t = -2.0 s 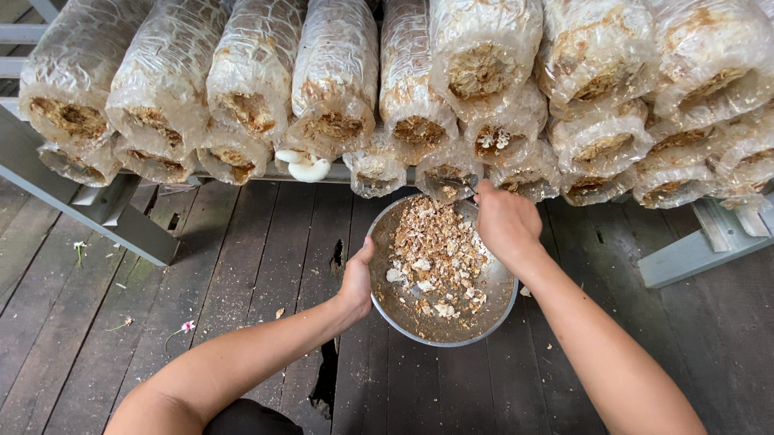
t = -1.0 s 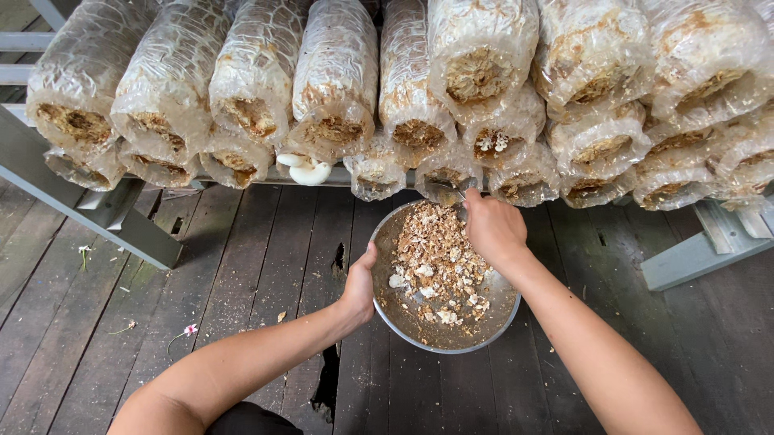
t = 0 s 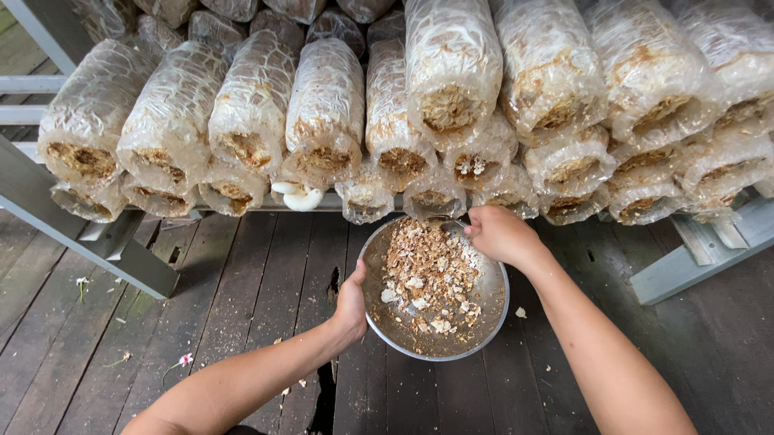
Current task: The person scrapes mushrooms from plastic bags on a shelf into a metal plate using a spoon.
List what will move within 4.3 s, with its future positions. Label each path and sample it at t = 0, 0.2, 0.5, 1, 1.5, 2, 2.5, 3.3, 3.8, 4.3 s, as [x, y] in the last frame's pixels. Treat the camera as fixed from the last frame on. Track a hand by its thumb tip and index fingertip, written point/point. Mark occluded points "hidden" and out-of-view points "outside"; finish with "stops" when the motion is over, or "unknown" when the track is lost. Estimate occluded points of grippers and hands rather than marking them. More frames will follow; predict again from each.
round metal plate: [434, 288] [430, 287] [428, 285] [420, 281] [429, 289] [425, 286] stops
metal spoon: [460, 222] [455, 221] [453, 221] [451, 222] [445, 217] [441, 214] [445, 225] [452, 223] [449, 216] [441, 227]
left hand: [361, 255]/[380, 259] [358, 260]/[385, 261] [353, 262]/[375, 267] [351, 260]/[369, 263] [365, 271]/[374, 263] [369, 264]/[374, 265] [347, 251]/[363, 259] [347, 254]/[370, 261] [350, 254]/[374, 259] [350, 256]/[365, 263]
right hand: [471, 233]/[479, 239] [463, 227]/[460, 222] [462, 237]/[460, 229] [472, 245]/[457, 224] [455, 232]/[455, 234] [467, 242]/[451, 236] [460, 239]/[453, 229] [472, 228]/[464, 233] [457, 225]/[465, 235] [456, 233]/[466, 235]

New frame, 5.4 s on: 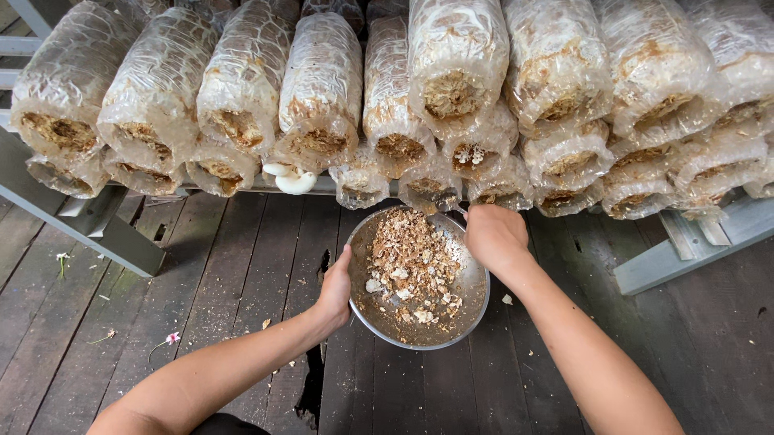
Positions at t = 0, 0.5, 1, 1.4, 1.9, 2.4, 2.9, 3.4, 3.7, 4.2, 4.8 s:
round metal plate: [417, 278] [420, 279] [420, 277] [433, 292] [478, 278] [484, 285] [488, 284] [491, 283] [499, 286] [539, 285] [545, 281]
metal spoon: [458, 209] [453, 212] [452, 229] [468, 246] [518, 215] [520, 215] [523, 213] [518, 214] [523, 228] [592, 224] [569, 221]
left hand: [355, 239]/[359, 249] [352, 243]/[363, 251] [351, 242]/[362, 250] [366, 255]/[377, 262] [413, 243]/[423, 250] [426, 238]/[424, 242] [428, 237]/[426, 244] [429, 236]/[432, 243] [436, 242]/[440, 248] [474, 242]/[476, 247] [482, 238]/[486, 243]
right hand: [470, 221]/[478, 231] [460, 216]/[466, 228] [468, 235]/[474, 253] [486, 259]/[486, 256] [525, 227]/[533, 228] [525, 231]/[528, 235] [536, 222]/[540, 228] [535, 224]/[541, 231] [536, 240]/[541, 243] [602, 243]/[610, 252] [575, 232]/[582, 237]

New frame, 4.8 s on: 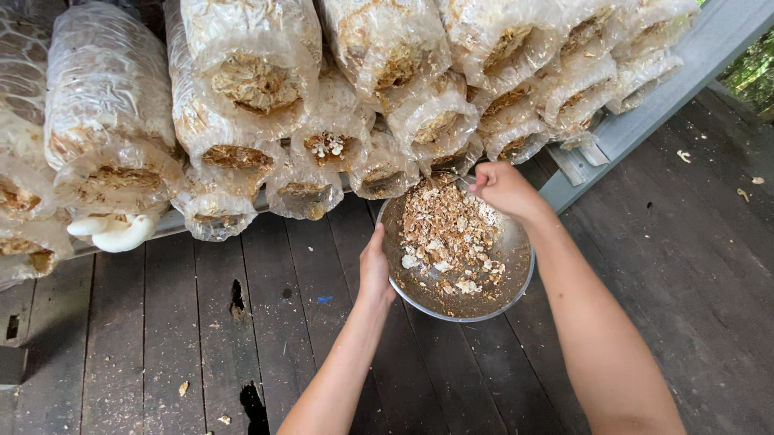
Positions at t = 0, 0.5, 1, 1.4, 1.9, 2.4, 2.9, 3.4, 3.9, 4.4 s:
round metal plate: [456, 248] [451, 248] [451, 252] [460, 254] [499, 243] [507, 233] [502, 222] [500, 225] [496, 226] [494, 230]
metal spoon: [463, 180] [479, 186] [463, 185] [508, 190] [531, 167] [520, 170] [525, 161] [542, 157] [532, 168] [527, 165]
left hand: [383, 223]/[392, 225] [380, 224]/[388, 225] [383, 227]/[389, 228] [391, 231]/[397, 233] [438, 214]/[439, 217] [446, 208]/[447, 212] [442, 197]/[441, 201] [435, 201]/[438, 204] [435, 203]/[435, 207] [433, 206]/[432, 209]
right hand: [471, 190]/[479, 194] [491, 195]/[497, 196] [475, 197]/[481, 199] [522, 203]/[527, 205] [537, 182]/[547, 187] [528, 176]/[535, 186] [528, 175]/[535, 181] [555, 169]/[562, 174] [545, 177]/[552, 182] [538, 179]/[543, 184]

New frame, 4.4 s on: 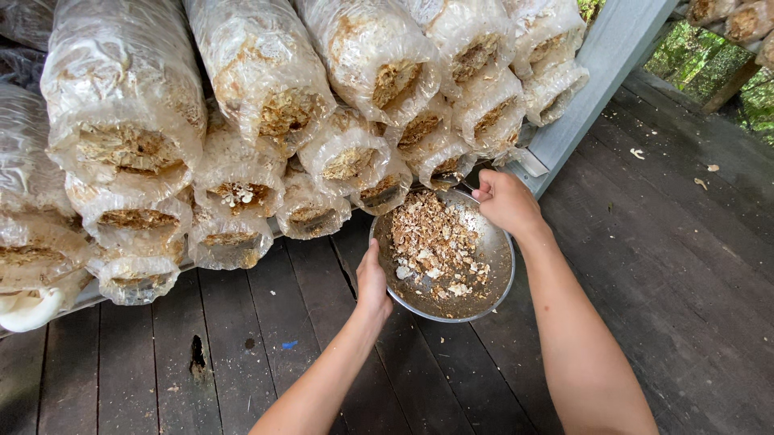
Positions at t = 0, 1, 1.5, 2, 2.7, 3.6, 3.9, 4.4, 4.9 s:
metal spoon: [464, 186] [461, 190] [458, 187] [465, 184] [454, 185] [464, 189] [476, 189] [467, 188] [508, 157]
right hand: [477, 198]/[483, 203] [466, 201]/[473, 203] [461, 203]/[468, 209] [470, 198]/[476, 204] [455, 203]/[462, 209] [470, 196]/[475, 201] [486, 199]/[495, 203] [475, 200]/[480, 206] [524, 177]/[530, 181]

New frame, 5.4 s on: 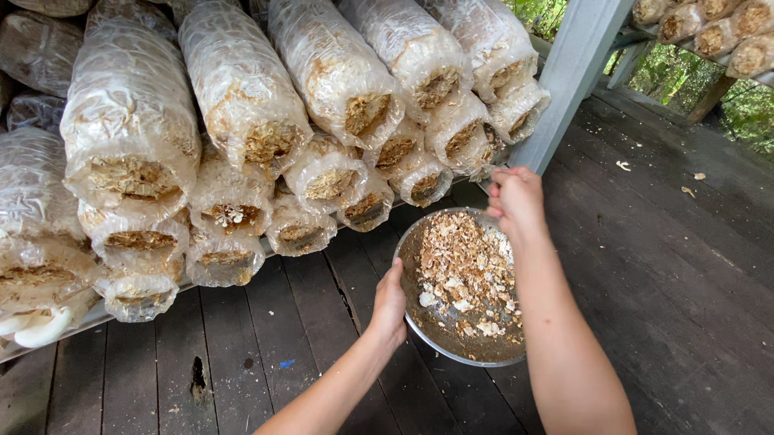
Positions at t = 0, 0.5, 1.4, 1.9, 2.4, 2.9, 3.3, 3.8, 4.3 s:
round metal plate: [472, 286] [458, 270] [459, 259] [454, 261] [459, 257] [469, 269] [470, 255] [465, 250] [474, 245]
metal spoon: [492, 157] [485, 168] [466, 159] [460, 159] [472, 158] [469, 164] [472, 160] [467, 167] [465, 178]
left hand: [405, 250]/[407, 257] [388, 242]/[394, 245] [382, 243]/[391, 246] [381, 246]/[388, 250] [390, 226]/[395, 235] [394, 244]/[403, 245] [395, 230]/[399, 237] [399, 217]/[397, 225] [403, 213]/[400, 222]
right hand: [497, 172]/[501, 172] [486, 174]/[488, 176] [455, 164]/[455, 166] [452, 163]/[446, 162] [471, 173]/[478, 165] [477, 182]/[479, 167] [476, 172]/[471, 169] [473, 182]/[474, 176] [471, 188]/[469, 180]

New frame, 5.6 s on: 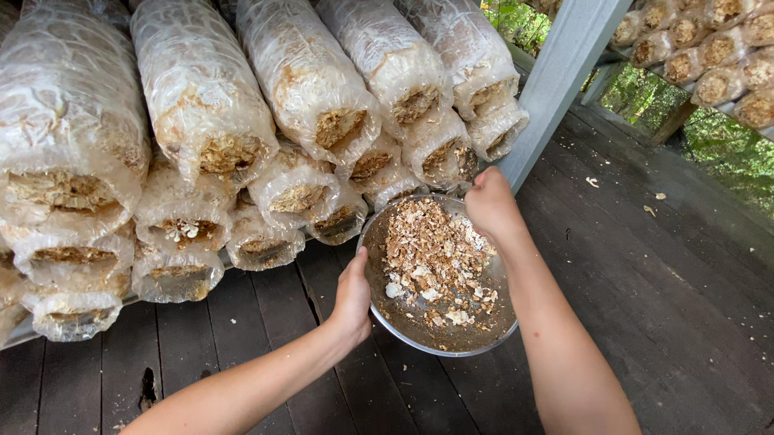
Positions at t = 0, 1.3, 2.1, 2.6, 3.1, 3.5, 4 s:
metal spoon: [469, 181] [460, 172] [452, 179] [467, 186] [453, 179] [461, 175] [460, 174]

